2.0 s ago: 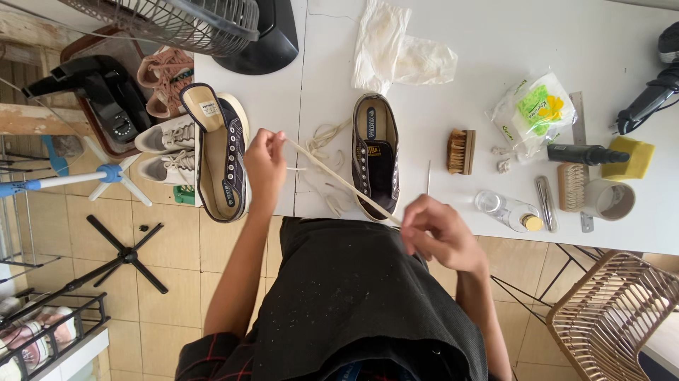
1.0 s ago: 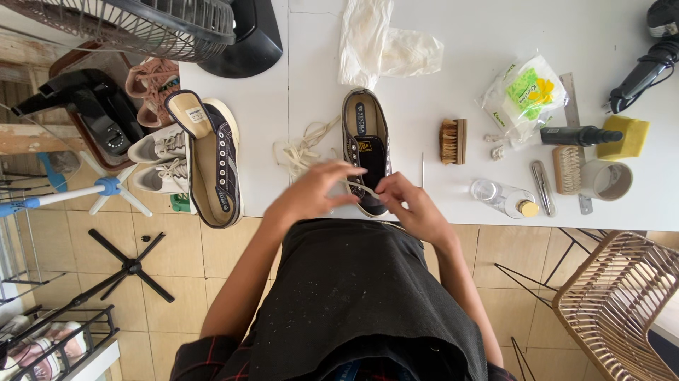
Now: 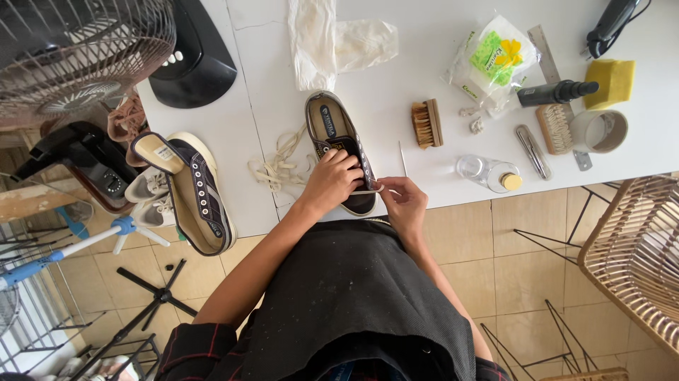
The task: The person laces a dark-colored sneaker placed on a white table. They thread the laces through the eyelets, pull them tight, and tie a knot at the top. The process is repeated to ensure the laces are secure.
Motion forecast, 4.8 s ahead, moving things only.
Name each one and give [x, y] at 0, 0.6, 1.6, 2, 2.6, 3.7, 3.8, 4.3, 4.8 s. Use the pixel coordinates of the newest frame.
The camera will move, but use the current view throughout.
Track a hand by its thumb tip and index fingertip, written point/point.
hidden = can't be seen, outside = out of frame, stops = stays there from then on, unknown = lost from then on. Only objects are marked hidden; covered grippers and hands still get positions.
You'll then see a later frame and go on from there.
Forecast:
cream flat shoelace: [366, 192] [363, 192] [348, 205] [343, 203] [342, 205] [343, 203] [347, 203] [353, 199] [352, 180]
left hand: [363, 181]/[357, 177] [366, 182]/[359, 180] [340, 221]/[327, 215] [337, 217]/[328, 224] [333, 214]/[330, 225] [343, 211]/[338, 226] [337, 211]/[332, 227] [340, 211]/[339, 228] [318, 203]/[320, 216]
right hand: [378, 184]/[382, 180] [368, 183]/[371, 179] [348, 210]/[351, 203] [350, 201]/[359, 198] [345, 196]/[349, 188] [336, 195]/[327, 188] [326, 209]/[323, 201] [329, 214]/[330, 203] [387, 151]/[399, 154]

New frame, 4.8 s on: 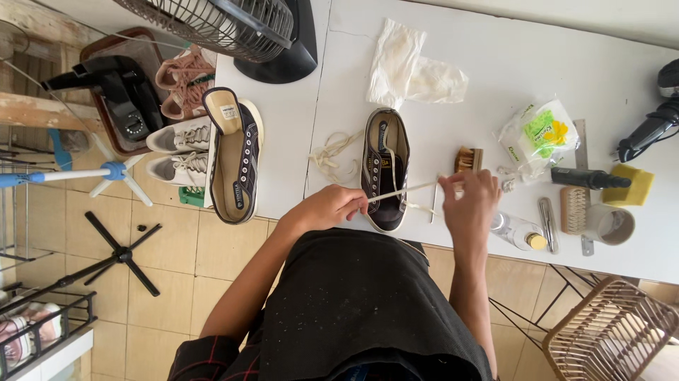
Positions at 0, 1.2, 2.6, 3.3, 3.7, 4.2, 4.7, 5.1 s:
dark canvas sneaker: [385, 169] [387, 167] [381, 177] [384, 177] [383, 178] [380, 179] stops
cream flat shoelace: [401, 192] [414, 204] [440, 200] [441, 199] [440, 198] [383, 187] [375, 199] [381, 203]
left hand: [364, 202]/[360, 215] [375, 195]/[383, 193] [382, 213]/[381, 213] [389, 200]/[387, 201] [388, 211]/[386, 209] [359, 156]/[359, 155] [363, 194]/[368, 189] [370, 205]/[368, 197]
right hand: [441, 177]/[451, 182] [400, 204]/[397, 200] [384, 223]/[393, 225] [387, 223]/[396, 220] [392, 218]/[401, 223] [393, 219]/[400, 213] [381, 177]/[386, 181] [399, 194]/[392, 203]

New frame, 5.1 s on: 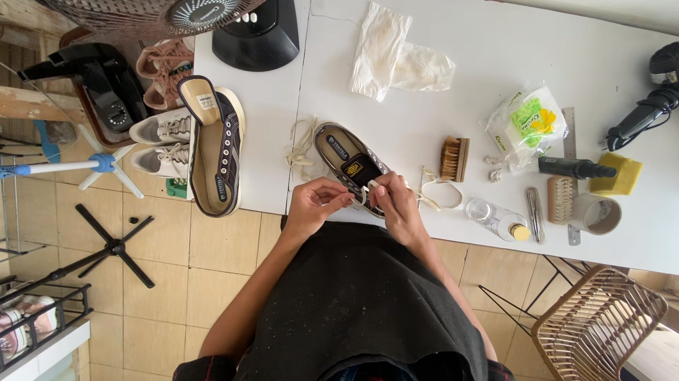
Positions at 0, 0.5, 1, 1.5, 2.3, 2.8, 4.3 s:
left hand: [351, 198]/[349, 190] [352, 209]/[348, 196] [353, 206]/[350, 193] [357, 199]/[354, 190] [338, 174]/[336, 190] [330, 207]/[331, 204] [339, 210]/[324, 197]
right hand: [380, 186]/[373, 195] [355, 208]/[353, 206] [357, 205]/[355, 203] [355, 197]/[357, 200] [369, 216]/[386, 164] [365, 217]/[375, 168] [380, 212]/[392, 192]

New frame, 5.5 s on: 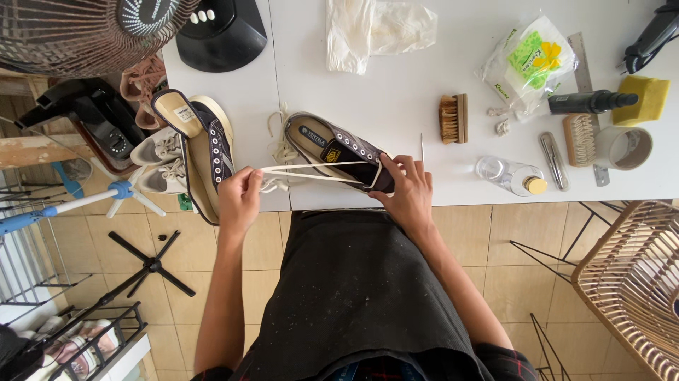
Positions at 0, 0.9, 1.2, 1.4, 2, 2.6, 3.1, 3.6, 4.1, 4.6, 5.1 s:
cream flat shoelace: [316, 169] [340, 164] [356, 190] [350, 199] [360, 183] [345, 172] [342, 197] [346, 247] [325, 379] outside outside
left hand: [258, 172]/[262, 191] [352, 187]/[336, 189] [377, 239]/[362, 237] [360, 213]/[334, 225] [354, 187]/[350, 187] [343, 192]/[341, 174] [341, 206]/[337, 208] [303, 248]/[320, 260] [222, 330]/outside outside unknown
right hand: [372, 199]/[383, 158] [355, 187]/[376, 177] [354, 189]/[352, 166] [370, 196]/[367, 193] [364, 179]/[366, 174] [360, 152]/[351, 145] [350, 219]/[338, 210] [365, 251]/[357, 255] [377, 355]/[352, 352] [282, 365]/[278, 350] unknown

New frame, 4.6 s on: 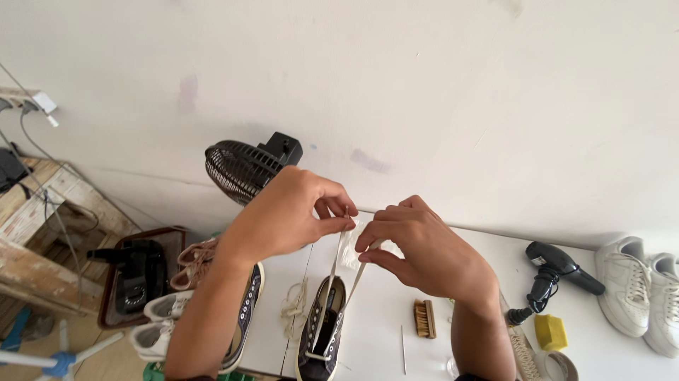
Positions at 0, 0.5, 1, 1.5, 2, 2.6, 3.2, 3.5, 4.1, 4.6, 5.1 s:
cream flat shoelace: [347, 277] [342, 265] [342, 262] [360, 338] [335, 346] [328, 349] [329, 353] [326, 353] [330, 351] stops
left hand: [356, 227]/[354, 221] [359, 232]/[349, 222] [354, 233]/[341, 221] [352, 272]/[356, 263] [316, 366]/[314, 353] [322, 358]/[313, 358] [318, 369]/[319, 361] [312, 356]/[310, 361] [317, 356]/[314, 354] [322, 356]/[319, 355] [324, 356]/[323, 352]
right hand: [362, 257]/[360, 255] [366, 213]/[362, 204] [358, 204]/[381, 180] [352, 259]/[352, 253] [329, 352]/[327, 336] [333, 340]/[334, 339] [334, 362]/[336, 344] [335, 356]/[335, 348] [343, 351]/[343, 349] [335, 356]/[332, 354] [338, 365]/[337, 353]

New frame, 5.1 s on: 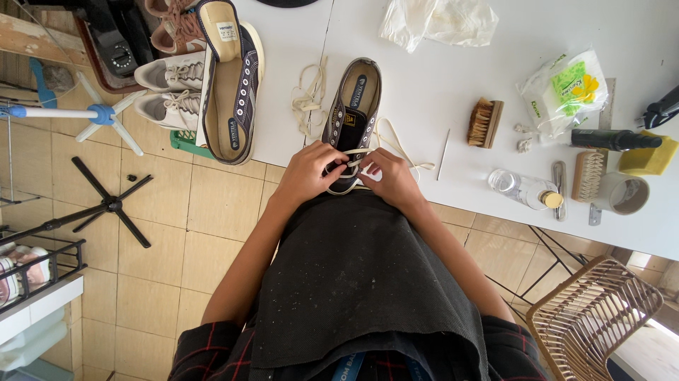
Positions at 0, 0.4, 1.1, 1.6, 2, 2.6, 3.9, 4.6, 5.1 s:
cream flat shoelace: [355, 161] [354, 159] [353, 156] [346, 157] [346, 157] [349, 162] [348, 153] [348, 144] [348, 145]
left hand: [346, 168]/[345, 164] [346, 161]/[344, 162] [335, 153]/[342, 154] [332, 170]/[328, 168] [325, 159]/[329, 158] [342, 173]/[338, 169] [340, 166]/[335, 163] [337, 166]/[334, 161] [336, 163]/[333, 159]
right hand: [362, 177]/[362, 166] [356, 170]/[355, 167] [360, 169]/[364, 159] [354, 162]/[351, 160] [364, 163]/[363, 157] [353, 170]/[354, 169] [364, 144]/[358, 142] [346, 115]/[356, 124] [353, 106]/[352, 110]

